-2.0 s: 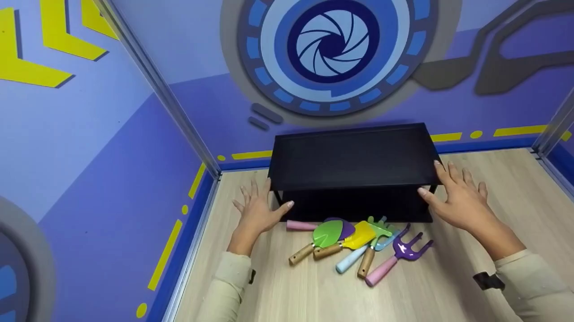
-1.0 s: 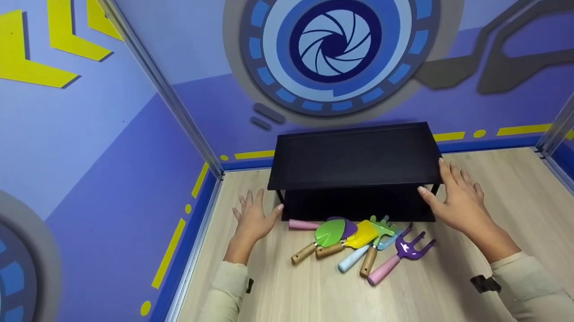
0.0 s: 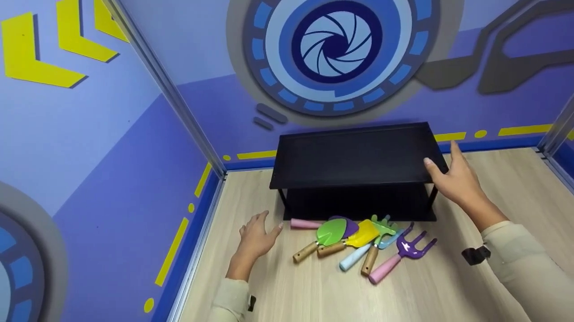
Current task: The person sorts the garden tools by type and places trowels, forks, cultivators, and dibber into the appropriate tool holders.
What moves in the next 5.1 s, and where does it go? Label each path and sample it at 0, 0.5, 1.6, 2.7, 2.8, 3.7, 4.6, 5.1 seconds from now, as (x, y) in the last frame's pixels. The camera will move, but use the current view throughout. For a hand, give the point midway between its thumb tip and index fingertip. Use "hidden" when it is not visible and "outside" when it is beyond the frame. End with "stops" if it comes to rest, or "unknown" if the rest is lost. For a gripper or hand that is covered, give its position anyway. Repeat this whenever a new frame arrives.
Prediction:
left hand: (278, 220) (285, 228) (300, 238) (318, 242) (319, 243) (317, 255) (310, 260) (304, 258)

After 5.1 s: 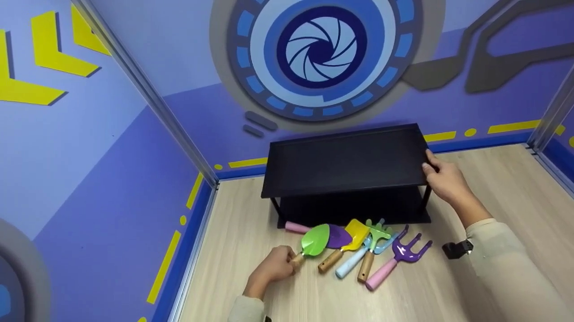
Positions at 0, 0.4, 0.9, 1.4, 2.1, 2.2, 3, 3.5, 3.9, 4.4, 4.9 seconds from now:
green trowel with wooden handle: (310, 245) (307, 241) (314, 244) (315, 244) (310, 233) (310, 229) (307, 219) (307, 216) (306, 217) (309, 218) (309, 212)
left hand: (299, 267) (298, 267) (302, 265) (307, 263) (306, 254) (306, 253) (310, 246) (311, 244) (310, 244) (312, 245) (312, 239)

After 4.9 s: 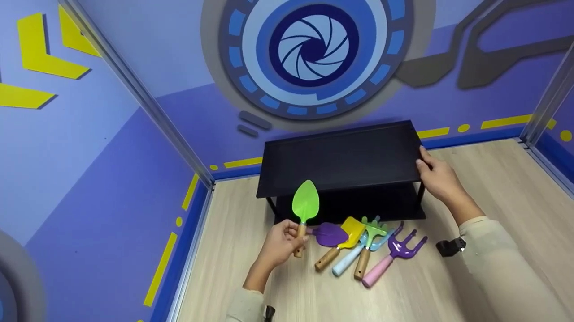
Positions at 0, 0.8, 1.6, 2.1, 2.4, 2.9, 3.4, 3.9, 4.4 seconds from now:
green trowel with wooden handle: (305, 211) (307, 200) (306, 181) (308, 173) (307, 167) (307, 164) stops
left hand: (308, 237) (313, 223) (311, 196) (310, 187) (312, 182) (311, 182) stops

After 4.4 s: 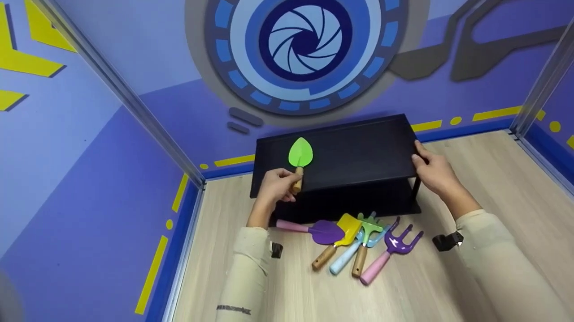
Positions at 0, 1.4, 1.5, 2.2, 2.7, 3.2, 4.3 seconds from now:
left hand: (303, 181) (294, 197) (295, 200) (294, 210) (291, 212) (290, 215) (288, 226)

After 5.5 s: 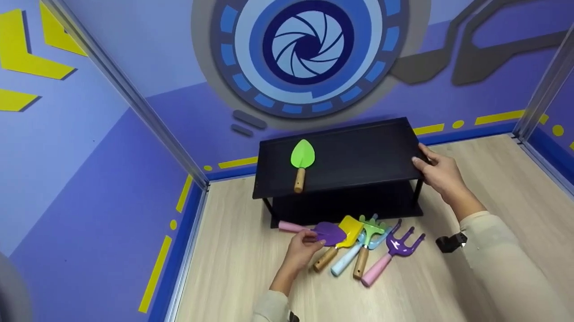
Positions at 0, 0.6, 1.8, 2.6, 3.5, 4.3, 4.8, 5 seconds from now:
purple trowel with pink handle: (317, 232) (319, 232) (317, 232) (318, 228) (320, 223) (318, 221) (322, 220) (325, 219)
left hand: (324, 241) (314, 232) (299, 241) (308, 247) (316, 247) (315, 240) (320, 239) (322, 239)

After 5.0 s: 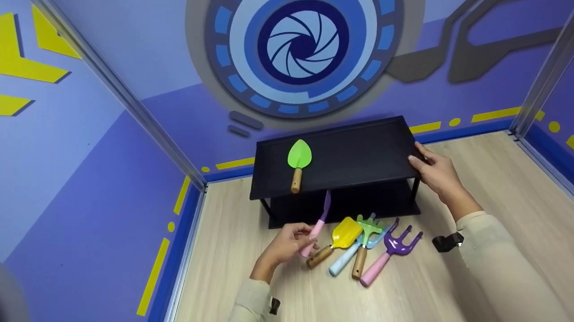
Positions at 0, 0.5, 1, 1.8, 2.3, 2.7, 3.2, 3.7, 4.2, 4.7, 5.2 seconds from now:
purple trowel with pink handle: (322, 219) (334, 224) (331, 215) (320, 193) (319, 189) (320, 186) (320, 184) (316, 183) (316, 183) (318, 184) (320, 185)
left hand: (319, 239) (325, 245) (326, 239) (323, 223) (323, 217) (325, 213) (324, 210) (320, 207) stops

